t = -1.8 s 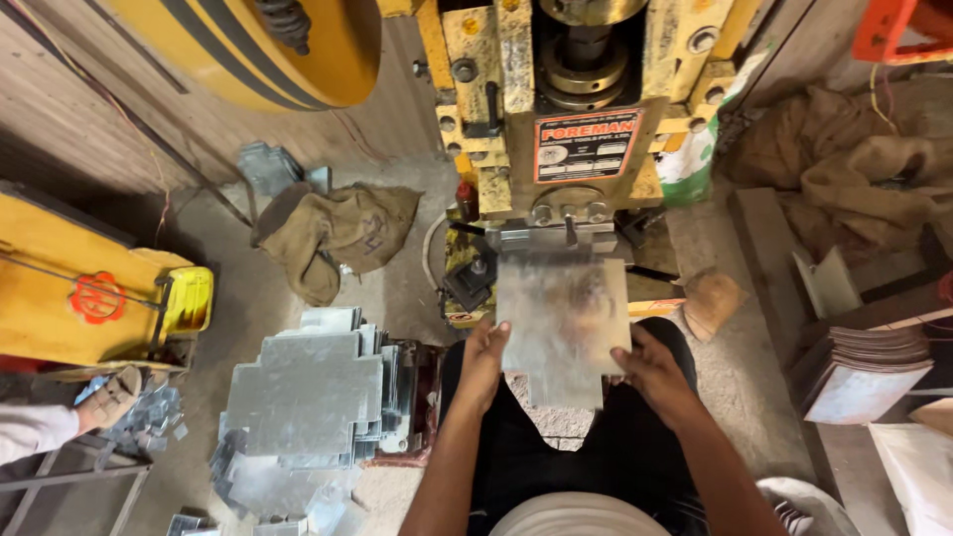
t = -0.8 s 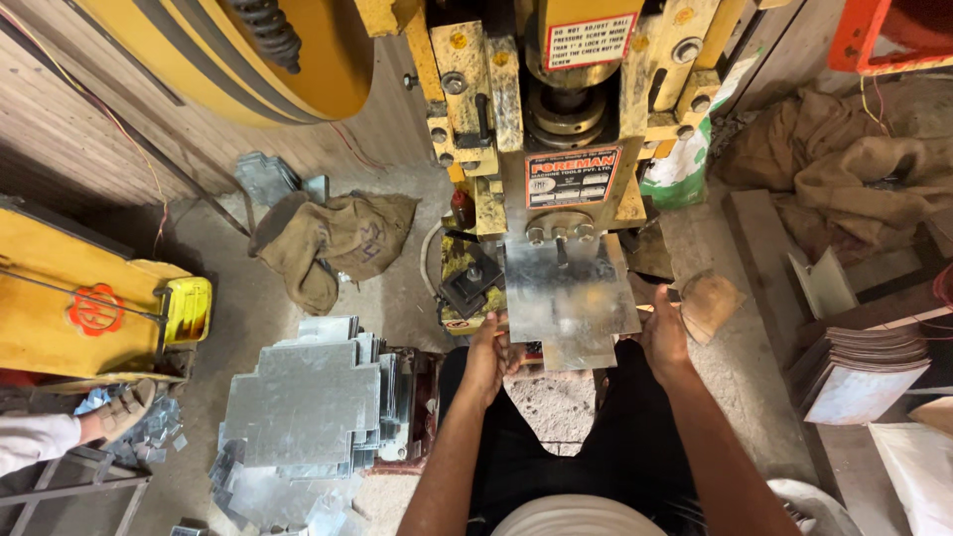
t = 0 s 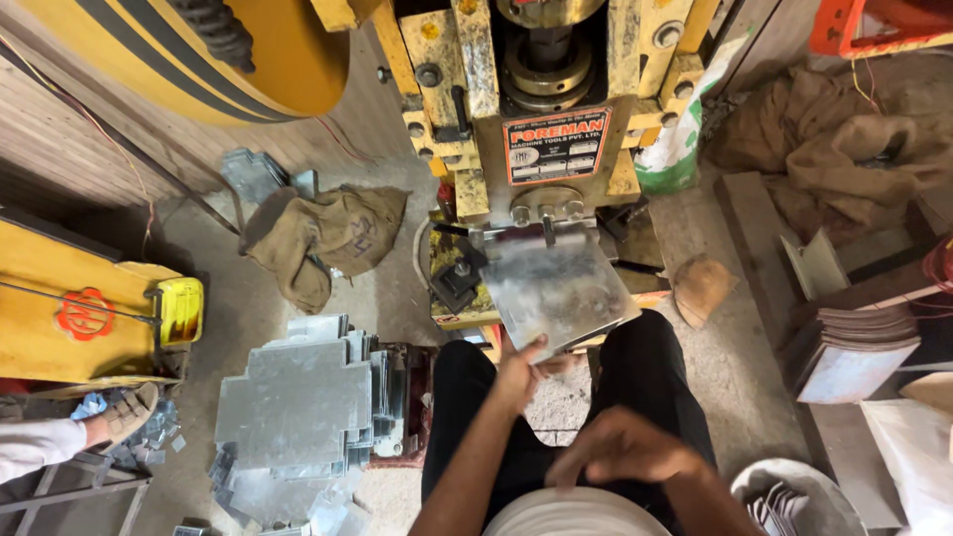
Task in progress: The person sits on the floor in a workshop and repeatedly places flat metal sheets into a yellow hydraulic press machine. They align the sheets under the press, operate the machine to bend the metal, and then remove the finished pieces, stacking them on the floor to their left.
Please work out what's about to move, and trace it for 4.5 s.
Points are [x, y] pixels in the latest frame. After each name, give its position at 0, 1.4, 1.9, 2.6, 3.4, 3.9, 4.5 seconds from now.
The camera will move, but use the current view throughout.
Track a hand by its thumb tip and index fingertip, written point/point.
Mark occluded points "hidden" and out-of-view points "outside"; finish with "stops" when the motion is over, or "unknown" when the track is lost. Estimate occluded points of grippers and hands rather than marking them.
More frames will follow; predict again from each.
notched galvanized metal sheet: [557, 290] [565, 277] [597, 281] [561, 280] [557, 263] [577, 307] [559, 255]
left hand: [542, 334]/[539, 317] [473, 303]/[515, 309] [518, 314]/[547, 310] [518, 317]/[511, 297] [563, 279]/[576, 298] [488, 291]/[523, 292] [517, 290]/[503, 265]
right hand: [596, 468]/[570, 462] [654, 279]/[631, 284] [650, 295]/[653, 283] [585, 317]/[581, 324] [624, 323]/[599, 334] [642, 303]/[630, 286] [593, 284]/[615, 248]

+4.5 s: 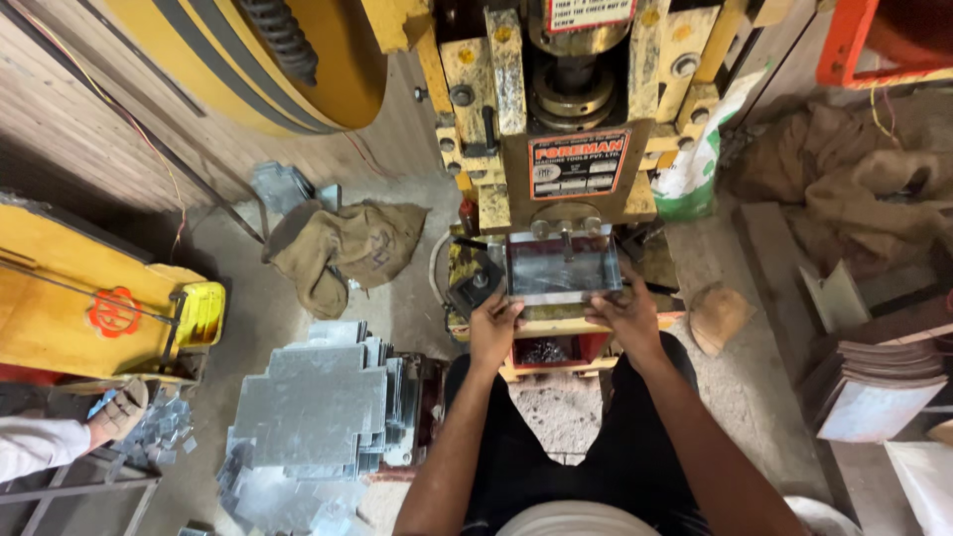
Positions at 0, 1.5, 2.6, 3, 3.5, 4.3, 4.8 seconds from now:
notched galvanized metal sheet: [563, 270] outside hidden hidden hidden hidden hidden
notched galvanized metal sheet: [308, 404] [308, 404] [309, 370] [545, 357] [569, 318] [576, 291] [582, 297]
left hand: [521, 303]/[507, 278] [559, 374]/[564, 369] [289, 421]/[270, 417] [494, 368]/[492, 354] [517, 345]/[520, 341] [481, 321]/[518, 327] [522, 337]/[582, 337]
right hand: [597, 298]/[618, 264] [402, 520]/outside [594, 375]/[577, 377] [614, 385]/[597, 367] [626, 351]/[636, 319] [676, 305]/[640, 301] [595, 388]/[583, 368]

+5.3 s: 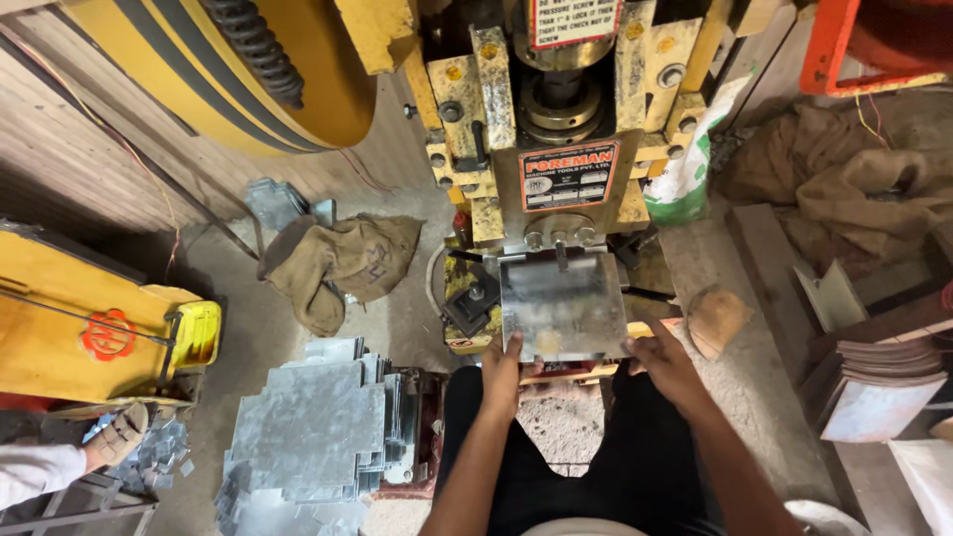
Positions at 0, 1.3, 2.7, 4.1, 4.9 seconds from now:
notched galvanized metal sheet: [561, 305] [583, 287] [552, 281] [559, 281] [564, 285]
left hand: [517, 333]/[521, 335] [499, 330]/[526, 324] [557, 289]/[578, 315] [516, 315]/[511, 303] [519, 345]/[503, 318]
right hand: [632, 342]/[636, 312] [638, 290]/[636, 285] [596, 329]/[583, 332] [590, 309]/[614, 271] [628, 281]/[627, 273]

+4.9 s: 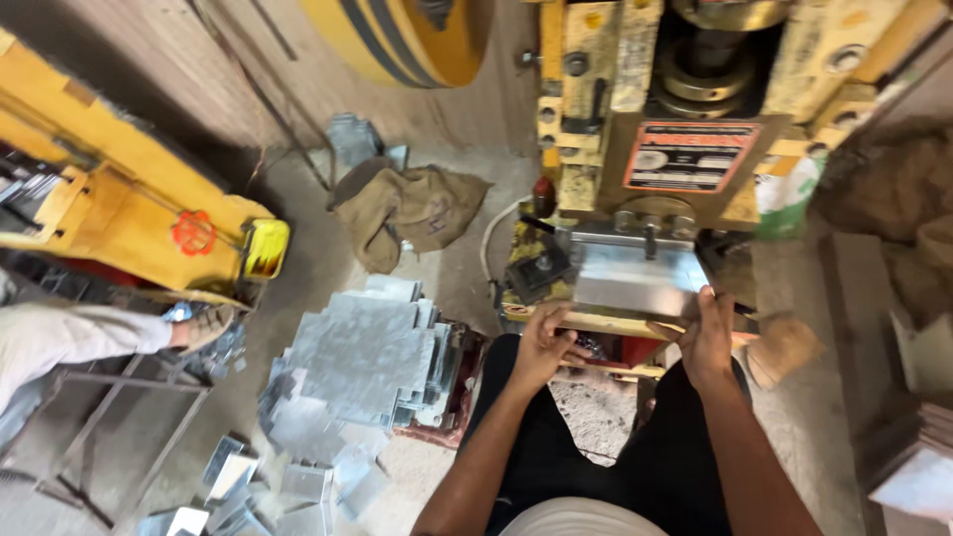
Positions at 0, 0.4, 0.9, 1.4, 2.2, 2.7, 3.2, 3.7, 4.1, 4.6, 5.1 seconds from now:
notched galvanized metal sheet: [637, 280] [614, 310] outside hidden hidden hidden hidden hidden hidden hidden hidden
notched galvanized metal sheet: [362, 354] [362, 354] [362, 354] [330, 392] [631, 380] [652, 365] [616, 310] [637, 309] [652, 297] [660, 307] [640, 306]
left hand: [574, 331]/[562, 301] [565, 365]/[563, 360] [510, 342]/[502, 326] [295, 414]/[275, 434] [585, 399]/[599, 401] [572, 378]/[578, 371] [557, 336]/[562, 319] [545, 326]/[583, 325] [535, 326]/[577, 326] [609, 353]/[635, 334] [579, 335]/[582, 321]
right hand: [705, 291]/[704, 284] [676, 334]/[681, 323] [433, 484]/[410, 478] [574, 384]/[559, 384] [694, 398]/[668, 407] [700, 403]/[685, 386] [671, 362]/[687, 337] [723, 348]/[699, 329] [748, 316]/[704, 309] [645, 429]/[626, 409] [699, 365]/[707, 336]

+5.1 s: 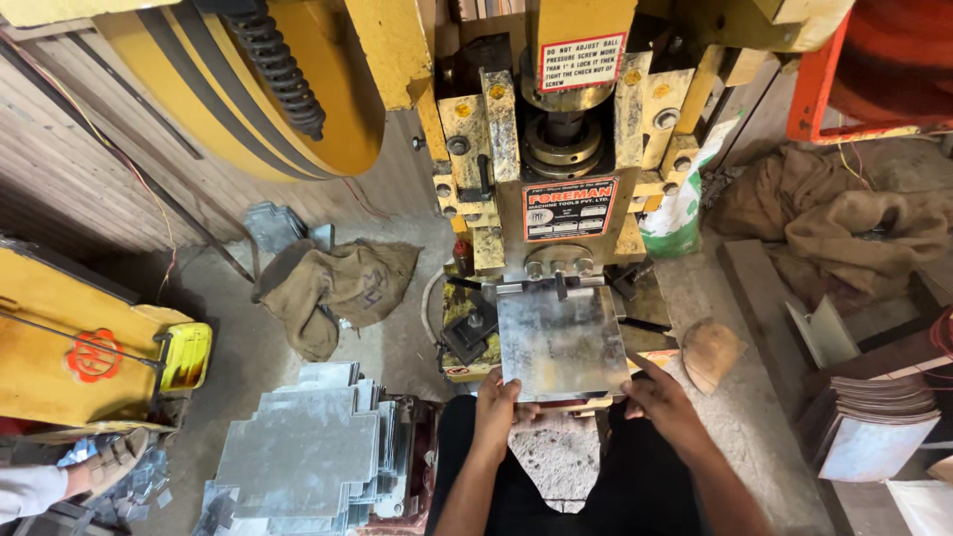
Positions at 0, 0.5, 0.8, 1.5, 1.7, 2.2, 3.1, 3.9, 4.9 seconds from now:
notched galvanized metal sheet: [560, 342] [560, 341] [572, 317] [556, 337] [557, 339] [554, 333] [587, 401] [557, 322] [562, 336]
left hand: [516, 381]/[517, 366] [508, 379]/[515, 368] [477, 370]/[509, 367] [511, 377]/[501, 356] [506, 379]/[505, 360] [534, 436]/[559, 427] [540, 418]/[547, 413] [518, 358]/[504, 337] [519, 376]/[499, 349]
right hand: [628, 386]/[630, 357] [639, 370]/[625, 361] [669, 350]/[652, 340] [571, 388]/[566, 382] [575, 381]/[569, 390] [577, 375]/[573, 378] [656, 366]/[610, 366] [590, 355]/[613, 317] [623, 348]/[620, 330]

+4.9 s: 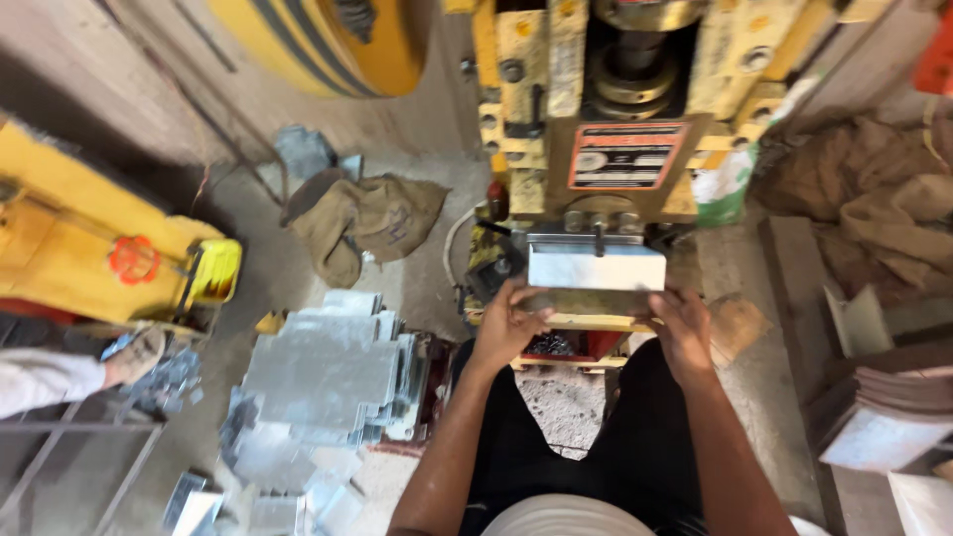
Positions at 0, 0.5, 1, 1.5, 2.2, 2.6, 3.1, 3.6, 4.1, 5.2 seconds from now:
notched galvanized metal sheet: [596, 278] [465, 326] hidden hidden hidden hidden hidden hidden hidden hidden
notched galvanized metal sheet: [319, 372] [319, 372] [318, 357] [290, 359] [589, 323] [597, 301] [596, 295] [599, 278] [611, 304] [595, 287]
left hand: [545, 312]/[528, 283] [519, 353]/[544, 360] [352, 328]/[321, 317] [240, 373]/[221, 373] [537, 317]/[534, 306] [535, 328]/[538, 321] [516, 304]/[541, 312] [508, 300]/[540, 298] [582, 343]/[568, 311] [513, 308]/[541, 315]
right hand: [658, 299]/[657, 281] [532, 338]/[539, 319] [457, 408]/[438, 404] [602, 369]/[584, 366] [651, 353]/[636, 341] [656, 347]/[662, 317] [684, 322]/[656, 308] [688, 268]/[645, 269] [583, 459]/[561, 435] [681, 312]/[658, 310]

